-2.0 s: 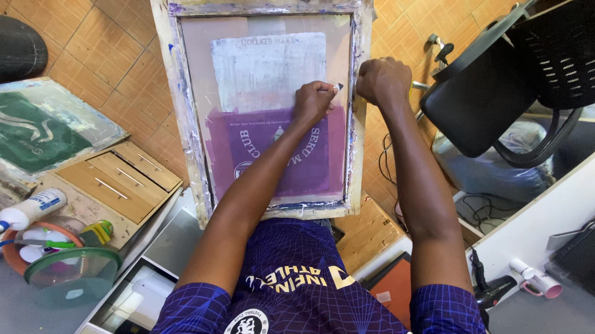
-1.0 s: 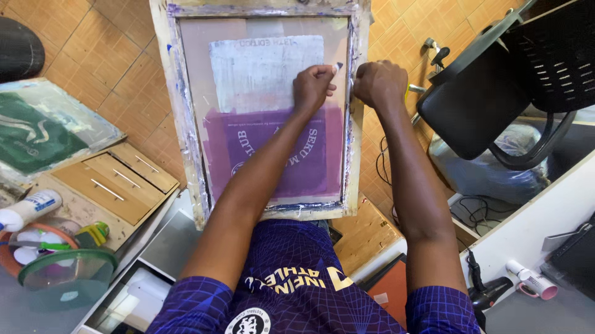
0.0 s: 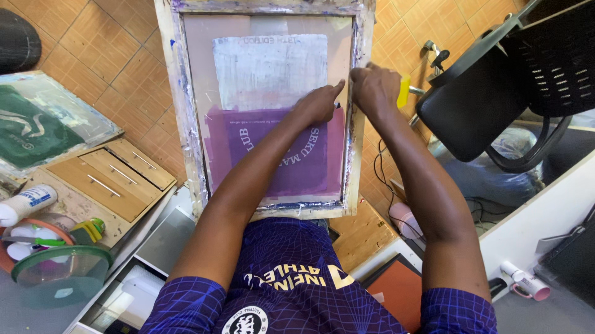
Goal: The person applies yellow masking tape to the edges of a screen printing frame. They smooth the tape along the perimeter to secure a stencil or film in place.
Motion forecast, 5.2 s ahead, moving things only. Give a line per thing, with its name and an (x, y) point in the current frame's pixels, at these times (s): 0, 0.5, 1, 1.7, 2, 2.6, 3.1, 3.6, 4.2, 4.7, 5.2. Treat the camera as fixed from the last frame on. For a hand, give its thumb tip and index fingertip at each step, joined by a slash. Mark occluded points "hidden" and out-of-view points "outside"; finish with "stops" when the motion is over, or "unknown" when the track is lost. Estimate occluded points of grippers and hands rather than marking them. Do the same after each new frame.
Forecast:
yellow tape roll: (400, 91) (377, 93) (390, 95) (374, 93) (373, 93) (414, 112) (391, 156) (379, 166) (373, 158) (328, 154) (299, 152)
small white-handled blade: (337, 106) (336, 106) (335, 106) (335, 91) (338, 94) (330, 107) (327, 128) (327, 128) (311, 157) (253, 143) hidden
left hand: (328, 108)/(345, 77) (330, 109)/(344, 80) (332, 108)/(345, 80) (332, 93)/(330, 90) (335, 97)/(334, 94) (328, 112)/(331, 105) (331, 127)/(323, 124) (331, 128)/(325, 122) (310, 159)/(308, 154) (260, 145)/(258, 135) (270, 143)/(271, 140)
right hand: (355, 69)/(359, 87) (354, 115)/(351, 113) (360, 101)/(364, 100) (363, 87)/(364, 84) (363, 87)/(364, 84) (403, 96)/(408, 90) (389, 138)/(394, 133) (373, 149)/(379, 145) (366, 144)/(370, 140) (315, 143)/(316, 136) (278, 151)/(275, 117)

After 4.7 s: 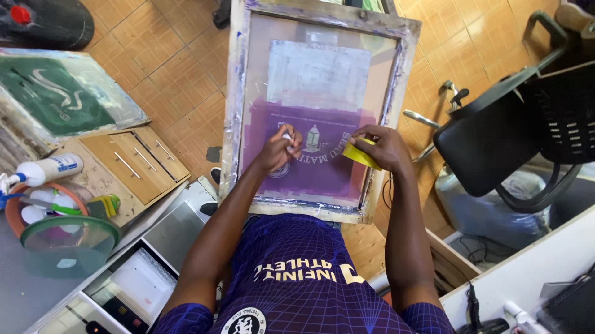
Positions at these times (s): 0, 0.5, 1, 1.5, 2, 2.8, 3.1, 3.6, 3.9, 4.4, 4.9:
yellow tape roll: (363, 153) (338, 146) (420, 104) (424, 101) (420, 100) (418, 98) (416, 99) (413, 99) stops
small white-handled blade: (287, 138) hidden hidden hidden (244, 58) (247, 62) (249, 65) (250, 65) (260, 79) (275, 101) (280, 92)
left hand: (294, 141)/(293, 132) (308, 137)/(308, 135) (241, 68)/(244, 69) (258, 55)/(253, 60) (262, 62)/(254, 62) (259, 65)/(250, 63) (258, 66)/(250, 64) (259, 68)/(249, 64) (254, 70)/(245, 65) (274, 89)/(269, 74) (283, 85)/(268, 64)
right hand: (352, 141)/(353, 135) (319, 141)/(320, 111) (404, 93)/(404, 93) (403, 78)/(412, 81) (402, 83)/(411, 85) (399, 80)/(409, 83) (398, 81)/(408, 84) (397, 82)/(408, 86) (399, 83)/(408, 86) (403, 84)/(407, 86) (404, 85)/(408, 85)

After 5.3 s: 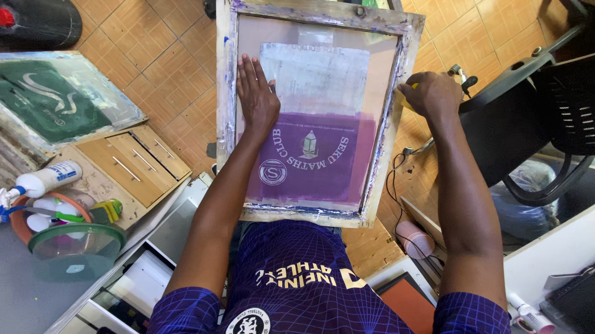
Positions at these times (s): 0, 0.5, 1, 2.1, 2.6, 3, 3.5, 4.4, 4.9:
yellow tape roll: (411, 99) (410, 99) (413, 96) (418, 100) (418, 100) (423, 104) (436, 100) (426, 92) (417, 91)
small white-handled blade: (272, 85) (273, 89) (286, 103) (338, 119) (345, 121) (355, 125) (365, 114) (368, 109) (369, 107)
left hand: (271, 80)/(253, 58) (270, 85)/(257, 61) (292, 95)/(284, 71) (345, 113)/(345, 86) (348, 116)/(355, 90) (355, 117)/(371, 96) (373, 110)/(380, 89) (375, 107)/(385, 93) (374, 104)/(389, 90)
right hand: (398, 84)/(409, 85) (396, 83)/(407, 87) (404, 82)/(409, 82) (400, 81)/(411, 84) (399, 81)/(408, 82) (398, 84)/(406, 85) (403, 81)/(407, 87) (434, 79)/(427, 75) (419, 73)/(416, 74)

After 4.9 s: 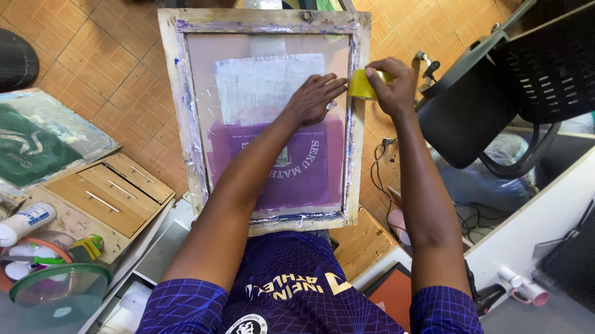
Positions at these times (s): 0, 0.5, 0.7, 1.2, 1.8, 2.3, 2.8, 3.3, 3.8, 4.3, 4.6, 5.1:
small white-handled blade: (331, 105) hidden hidden hidden hidden hidden hidden (308, 103) (320, 91) (323, 86) (323, 86) (331, 84)
left hand: (335, 101)/(347, 85) (199, 133)/(149, 134) (213, 149)/(195, 152) (192, 150)/(175, 152) (224, 112)/(212, 92) (224, 103)/(210, 85) (227, 104)/(213, 85) (314, 101)/(305, 103) (322, 96)/(326, 90) (328, 90)/(327, 89) (325, 88)/(322, 91) (332, 84)/(329, 97)
right hand: (368, 67)/(366, 67) (395, 114)/(397, 101) (334, 156)/(361, 130) (338, 145)/(370, 135) (262, 121)/(277, 87) (297, 101)/(326, 79) (290, 119)/(327, 97) (373, 79)/(387, 66) (366, 81)/(374, 69) stops

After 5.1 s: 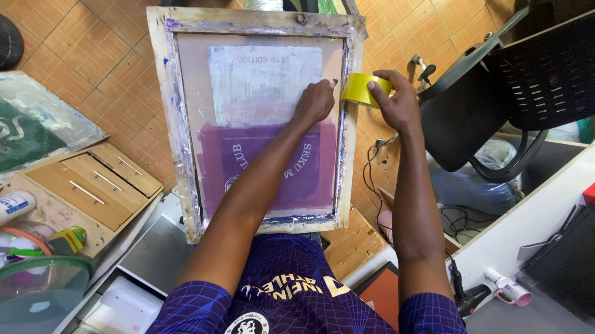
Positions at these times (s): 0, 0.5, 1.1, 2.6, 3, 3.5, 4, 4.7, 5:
small white-handled blade: (333, 83) (336, 80) (336, 86) (330, 97) (329, 98) (329, 99) (336, 82) (337, 80) (338, 89)
left hand: (333, 83)/(330, 96) (335, 80)/(332, 93) (335, 86)/(331, 98) (337, 94)/(340, 82) (328, 111)/(340, 84) (336, 103)/(335, 87) (336, 80)/(332, 89) (336, 81)/(334, 89) (338, 90)/(334, 98)
right hand: (370, 82)/(375, 72) (370, 82)/(374, 72) (369, 82)/(372, 72) (350, 99)/(346, 73) (364, 87)/(360, 65) (375, 107)/(357, 75) (371, 106)/(364, 72) (366, 104)/(362, 70) (364, 103)/(356, 71)

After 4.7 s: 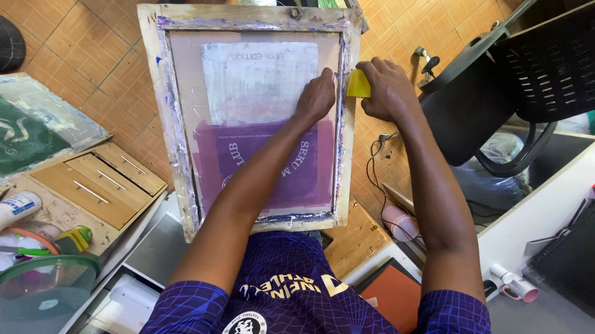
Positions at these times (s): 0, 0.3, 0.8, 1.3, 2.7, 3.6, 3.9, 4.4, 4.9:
yellow tape roll: (363, 83) (360, 85) (363, 83) (360, 86) (410, 105) (374, 145) (360, 151) (325, 161) (302, 165)
small white-handled blade: (333, 77) (334, 86) (332, 90) (331, 83) (328, 111) (303, 159) (301, 143) (279, 156) hidden
left hand: (332, 78)/(330, 86) (334, 87)/(330, 95) (331, 90)/(327, 98) (332, 81)/(327, 91) (329, 105)/(333, 82) (310, 154)/(318, 136) (302, 145)/(307, 139) (281, 136)/(295, 138) (276, 153)/(274, 148)
right hand: (362, 100)/(357, 67) (360, 100)/(351, 67) (364, 97)/(358, 66) (361, 100)/(353, 70) (407, 120)/(422, 83) (371, 160)/(381, 126) (362, 167)/(367, 134) (331, 177)/(324, 146) (312, 183)/(296, 150)

